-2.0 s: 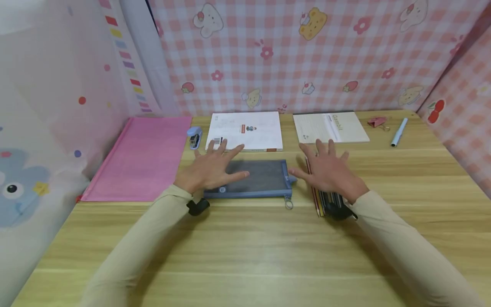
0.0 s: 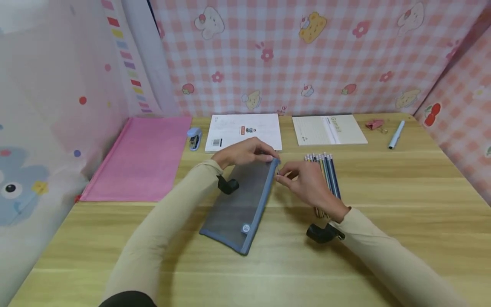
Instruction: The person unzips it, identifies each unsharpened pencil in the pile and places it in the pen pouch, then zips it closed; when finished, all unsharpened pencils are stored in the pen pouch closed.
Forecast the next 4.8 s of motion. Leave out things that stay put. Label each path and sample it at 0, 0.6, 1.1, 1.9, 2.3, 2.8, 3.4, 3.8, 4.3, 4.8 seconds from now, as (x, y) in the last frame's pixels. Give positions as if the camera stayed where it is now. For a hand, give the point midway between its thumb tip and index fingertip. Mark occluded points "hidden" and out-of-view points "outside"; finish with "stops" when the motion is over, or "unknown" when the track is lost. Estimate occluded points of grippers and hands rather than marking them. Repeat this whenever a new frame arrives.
blue mesh pen pouch: (240, 203) (238, 195) (237, 185) (239, 178) (246, 177) (249, 179) (239, 184) (238, 187) stops
yellow unsharpened pencil: (314, 175) (314, 175) (314, 175) (314, 175) (314, 175) (314, 175) (314, 175) (314, 175) (314, 175) (318, 188)
left hand: (273, 159) (265, 150) (260, 140) (252, 132) (255, 138) (251, 153) (246, 161) (247, 165) stops
right hand: (274, 176) (262, 187) (258, 211) (257, 218) (259, 216) (263, 216) (283, 196) (306, 177) stops

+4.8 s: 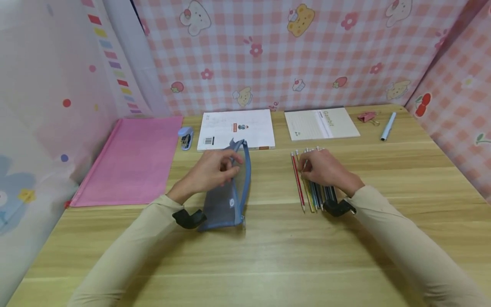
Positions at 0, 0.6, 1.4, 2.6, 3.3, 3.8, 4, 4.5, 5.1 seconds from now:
blue mesh pen pouch: (227, 188) (227, 187) (230, 190) (238, 186) (235, 184) (234, 186) stops
yellow unsharpened pencil: (305, 183) (303, 181) (263, 164) hidden hidden hidden hidden hidden hidden
black unsharpened pencil: (313, 181) (313, 181) (313, 181) (313, 181) (313, 181) (313, 181) (313, 181) (305, 181) (300, 177)
blue striped sharpened pencil: (310, 181) (310, 181) (310, 181) (310, 181) (310, 181) (310, 181) (309, 182) (298, 182) (296, 180)
left hand: (240, 167) (239, 164) (240, 162) (240, 151) (239, 156) (240, 159) stops
right hand: (297, 173) (294, 173) (260, 149) (241, 163) (290, 162) (309, 178) (307, 179) (300, 180) (292, 173)

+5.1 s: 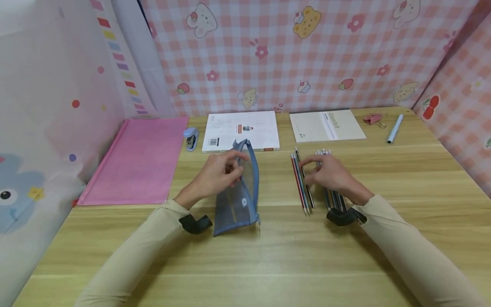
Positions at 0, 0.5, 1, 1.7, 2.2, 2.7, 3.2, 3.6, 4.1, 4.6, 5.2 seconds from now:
black unsharpened pencil: (305, 179) (281, 170) (260, 163) (254, 176) hidden hidden hidden hidden hidden hidden hidden
yellow unsharpened pencil: (328, 186) (328, 186) (328, 186) (328, 186) (328, 186) (328, 186) (328, 186) (321, 182) (317, 182) (307, 173) (268, 168)
green striped sharpened pencil: (322, 180) (322, 180) (322, 180) (322, 180) (322, 180) (322, 180) (319, 183) (305, 179) stops
right hand: (297, 175) (275, 165) (257, 160) (250, 173) (281, 161) (319, 172) (315, 179) (311, 179) (307, 178) (302, 173) (266, 165)

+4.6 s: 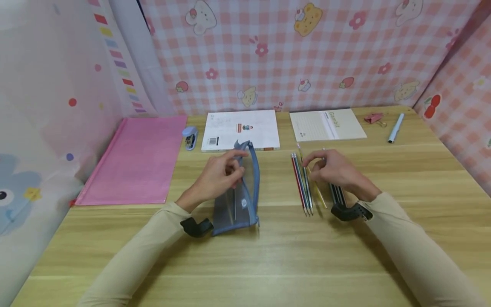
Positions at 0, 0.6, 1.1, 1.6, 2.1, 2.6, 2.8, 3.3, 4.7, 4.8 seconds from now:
yellow unsharpened pencil: (312, 177) (272, 171) (255, 171) (249, 185) hidden hidden hidden hidden hidden hidden
dark blue unsharpened pencil: (333, 181) (333, 181) (333, 181) (333, 181) (333, 181) (333, 181) (333, 181) (327, 181) (326, 183) (323, 181)
teal sharpened pencil: (330, 181) (330, 181) (330, 181) (330, 181) (330, 181) (330, 181) (330, 181) (322, 184) (315, 184) (315, 184)
right hand: (303, 173) (267, 165) (252, 168) (247, 174) (276, 164) (323, 173) (326, 178) (318, 179) (311, 174) (309, 173)

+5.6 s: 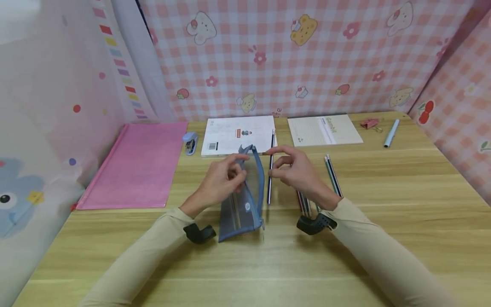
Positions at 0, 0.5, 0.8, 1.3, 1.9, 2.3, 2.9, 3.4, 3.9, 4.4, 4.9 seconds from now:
dark blue unsharpened pencil: (271, 167) (255, 174) (253, 176) hidden hidden hidden hidden hidden hidden hidden hidden
dark blue unsharpened pencil: (336, 180) (336, 180) (336, 180) (336, 180) (336, 180) (338, 186) (337, 184) (325, 175) (293, 172) (269, 162) (257, 173)
teal sharpened pencil: (333, 180) (333, 180) (333, 180) (333, 180) (333, 180) (333, 180) (324, 186) stops
right hand: (265, 162) (250, 176) (249, 180) (260, 172) (319, 164) (330, 180) (326, 173) (316, 163) (287, 160) (264, 151) (252, 173)

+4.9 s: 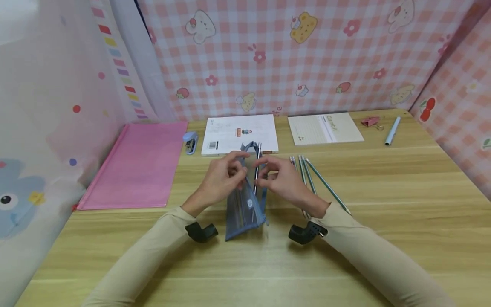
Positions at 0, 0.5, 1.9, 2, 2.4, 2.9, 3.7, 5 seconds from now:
blue mesh pen pouch: (246, 194) (246, 195) (241, 189) (242, 188) (243, 188) (244, 181) (240, 186) (240, 192)
left hand: (248, 162) (248, 162) (241, 159) (240, 158) (246, 167) (249, 214) (234, 221) (205, 221)
right hand: (252, 172) (252, 172) (256, 212) (257, 210) (255, 208) (253, 209) (249, 195) (286, 168)

